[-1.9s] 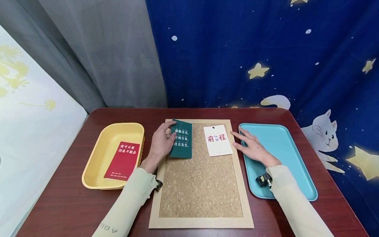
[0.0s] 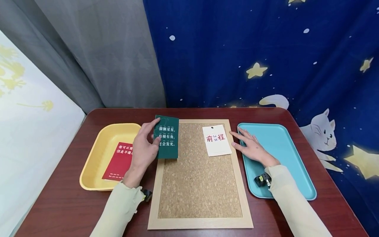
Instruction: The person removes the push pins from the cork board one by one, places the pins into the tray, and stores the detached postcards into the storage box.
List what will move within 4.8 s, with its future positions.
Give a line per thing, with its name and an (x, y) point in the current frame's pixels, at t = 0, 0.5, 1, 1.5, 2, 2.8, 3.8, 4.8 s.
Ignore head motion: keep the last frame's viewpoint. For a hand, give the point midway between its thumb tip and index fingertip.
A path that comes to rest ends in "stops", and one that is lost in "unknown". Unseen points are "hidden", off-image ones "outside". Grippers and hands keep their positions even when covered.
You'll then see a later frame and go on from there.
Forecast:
dark green postcard: (166, 137) (159, 138) (150, 138) (138, 139) (131, 141) (122, 145) (125, 158) (125, 161)
left hand: (157, 128) (148, 127) (138, 128) (124, 129) (116, 132) (106, 136) (118, 151) (119, 156)

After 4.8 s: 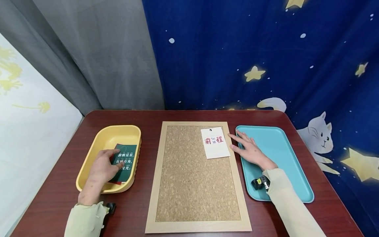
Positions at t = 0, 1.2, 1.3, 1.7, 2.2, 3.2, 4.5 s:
left hand: (117, 158) (119, 147) (119, 146) (122, 142) (140, 141) (173, 148) (196, 152)

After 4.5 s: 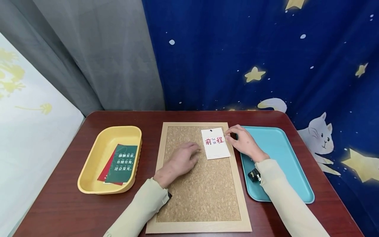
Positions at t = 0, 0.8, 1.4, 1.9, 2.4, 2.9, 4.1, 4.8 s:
left hand: (196, 153) (208, 153) (206, 153) (204, 153) stops
right hand: (222, 135) (220, 136) (219, 135) (217, 134) (215, 132) (212, 132) (209, 130) (208, 130)

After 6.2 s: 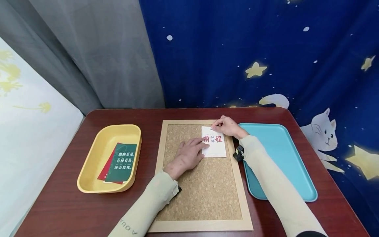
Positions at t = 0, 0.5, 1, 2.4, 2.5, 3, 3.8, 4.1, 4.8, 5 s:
small metal push pin: (211, 128) (211, 129) (212, 129) (218, 127) (219, 127) (225, 127) (237, 128) (241, 129) (246, 134) (247, 136)
right hand: (209, 128) (209, 128) (210, 128) (217, 128) (217, 128) (223, 127) (235, 128) (238, 129) (244, 133) (246, 134)

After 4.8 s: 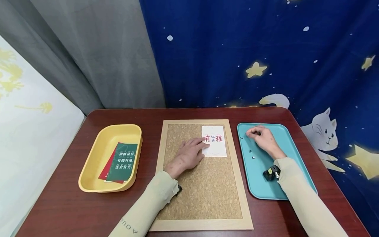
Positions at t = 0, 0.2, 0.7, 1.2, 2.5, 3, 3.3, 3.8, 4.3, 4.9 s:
right hand: (244, 133) (246, 134) (247, 136) (247, 137) (234, 134) (232, 135) (230, 136) unknown

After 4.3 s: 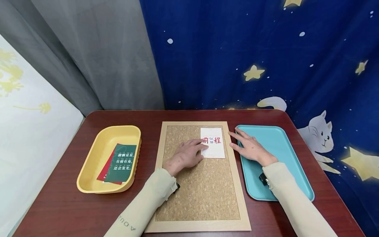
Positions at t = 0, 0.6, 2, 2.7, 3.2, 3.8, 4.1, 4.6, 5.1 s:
left hand: (202, 151) (201, 148) (198, 132) (201, 134) (201, 134) (201, 133) (201, 130) stops

